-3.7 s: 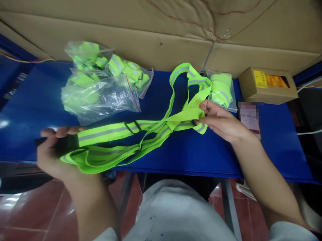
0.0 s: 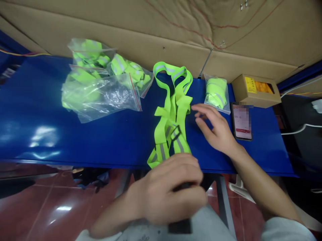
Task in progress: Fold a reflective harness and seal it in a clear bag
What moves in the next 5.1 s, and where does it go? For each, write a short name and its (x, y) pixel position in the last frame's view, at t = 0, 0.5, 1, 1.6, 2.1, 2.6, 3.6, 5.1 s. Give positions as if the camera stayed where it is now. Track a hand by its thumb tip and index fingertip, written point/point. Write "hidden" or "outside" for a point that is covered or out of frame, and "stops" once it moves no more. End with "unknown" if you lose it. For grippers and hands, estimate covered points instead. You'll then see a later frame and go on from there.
neon green reflective harness: hidden (177, 133) (176, 115) (178, 106) (179, 109) (181, 107) (187, 106) (180, 107)
right hand: (198, 122)/(190, 110) (161, 124)/(162, 106) (162, 88)/(165, 82) (169, 88)/(168, 88) (162, 113)/(153, 100) (172, 105)/(161, 104) (194, 139)/(187, 133) (190, 156)/(187, 131)

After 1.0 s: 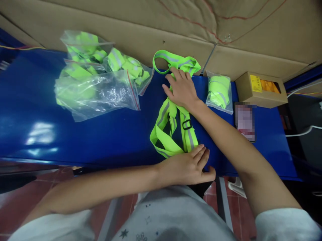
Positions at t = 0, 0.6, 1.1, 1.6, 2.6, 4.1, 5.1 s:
neon green reflective harness: (176, 114) (178, 105) (179, 108) (181, 105) (188, 105) (180, 106) (168, 103)
left hand: (205, 170)/(210, 167) (194, 164)/(206, 160) (194, 177)/(201, 169) (190, 177)/(200, 170) (180, 158)/(186, 151) (162, 141)/(157, 128) (71, 60)/(83, 67)
right hand: (161, 85)/(165, 79) (168, 86)/(168, 85) (162, 112)/(152, 98) (172, 104)/(160, 102) (194, 140)/(187, 133) (189, 158)/(187, 131) (168, 127)/(163, 103)

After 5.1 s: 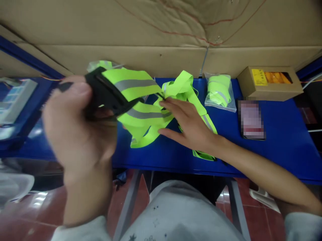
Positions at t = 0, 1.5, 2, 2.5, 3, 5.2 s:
neon green reflective harness: (161, 107) (165, 103) (170, 108) (175, 108) (164, 106) (177, 113)
left hand: (85, 86)/(93, 88) (123, 77)/(122, 86) (122, 79)/(127, 85) (124, 79)/(126, 85) (104, 71)/(111, 67) (150, 142)/(144, 125)
right hand: (164, 128)/(159, 108) (147, 108)/(168, 115) (208, 138)/(223, 144) (199, 107)/(194, 101) (187, 133)/(190, 132) (219, 158)/(216, 151)

